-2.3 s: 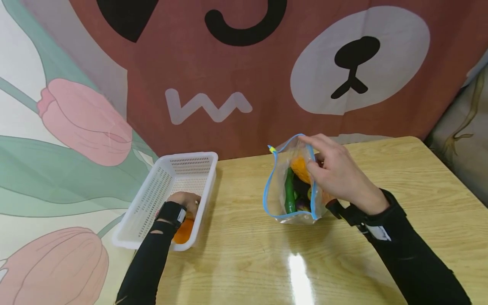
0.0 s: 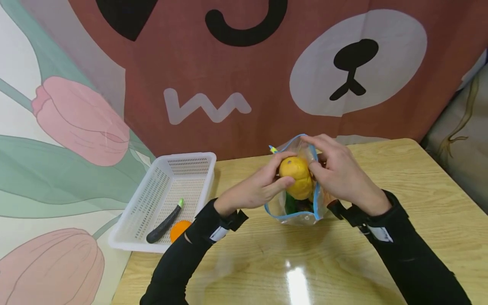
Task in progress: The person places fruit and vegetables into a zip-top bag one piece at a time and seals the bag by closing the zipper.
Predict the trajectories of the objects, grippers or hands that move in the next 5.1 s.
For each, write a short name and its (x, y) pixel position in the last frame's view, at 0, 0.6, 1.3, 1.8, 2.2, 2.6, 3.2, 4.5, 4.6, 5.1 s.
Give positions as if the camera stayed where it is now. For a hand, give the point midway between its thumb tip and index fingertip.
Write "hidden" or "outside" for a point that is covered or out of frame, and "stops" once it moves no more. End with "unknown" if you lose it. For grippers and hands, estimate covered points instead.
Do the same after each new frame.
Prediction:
yellow potato: (296, 177) (302, 190) (296, 180) (291, 187) stops
slender dark eggplant with green stem: (165, 225) (165, 225) (165, 225) (165, 225) (165, 225) (165, 225) (172, 220) (194, 180) (198, 173) (223, 152)
left hand: (299, 168) (308, 187) (296, 171) (274, 166) (218, 163) (191, 186) (182, 211) (203, 167) (206, 162) (216, 141)

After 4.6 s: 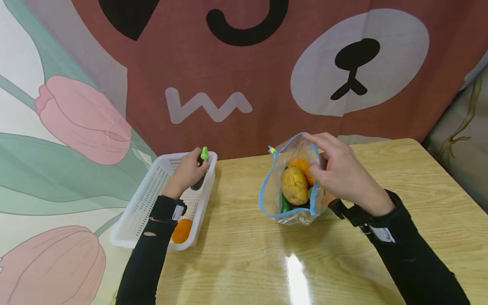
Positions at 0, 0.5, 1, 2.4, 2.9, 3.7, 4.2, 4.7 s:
clear zip-top bag with blue zipper: (293, 182) (293, 181) (289, 184) (295, 188) (292, 194) (291, 187) stops
slender dark eggplant with green stem: (200, 172) (223, 151) (266, 170) (283, 162) (289, 164) (297, 167) stops
left hand: (207, 161) (218, 140) (267, 163) (281, 163) (297, 176) (243, 158) (194, 194) (192, 226)
right hand: (310, 150) (310, 146) (305, 142) (305, 147) (297, 151) (300, 149) stops

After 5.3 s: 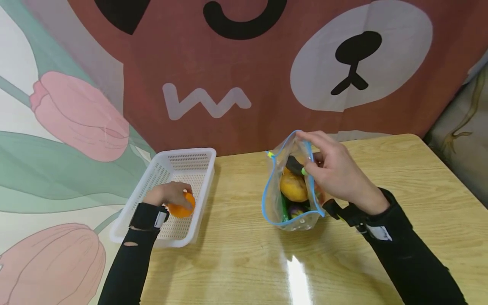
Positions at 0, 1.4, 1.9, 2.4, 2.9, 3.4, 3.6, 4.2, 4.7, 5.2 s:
clear zip-top bag with blue zipper: (294, 184) (297, 188) (299, 186) (297, 184) (295, 179) (305, 178) (300, 175) (279, 192) (284, 197) (280, 201)
orange: (181, 204) (277, 183) (285, 183) (284, 191) (276, 184) stops
left hand: (194, 205) (290, 179) (293, 183) (288, 176) (278, 152) (266, 154) (259, 151) (229, 155) (230, 166) (230, 165)
right hand: (302, 147) (300, 147) (303, 150) (306, 149) (316, 144) (327, 149) (320, 187) (345, 173) (330, 147) (286, 154)

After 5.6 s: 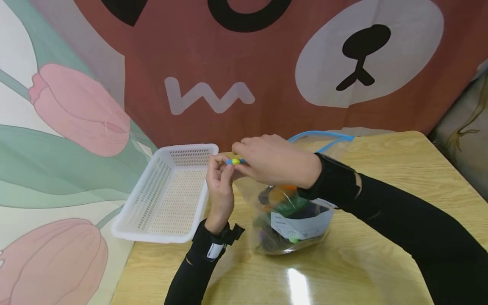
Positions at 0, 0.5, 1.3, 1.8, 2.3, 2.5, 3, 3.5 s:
left hand: (232, 164) (234, 164) (231, 167) (228, 168) (222, 167) (220, 168) (216, 166) (256, 178)
right hand: (241, 168) (239, 167) (270, 163) (298, 158) (320, 154) (327, 153) (343, 150) (321, 162)

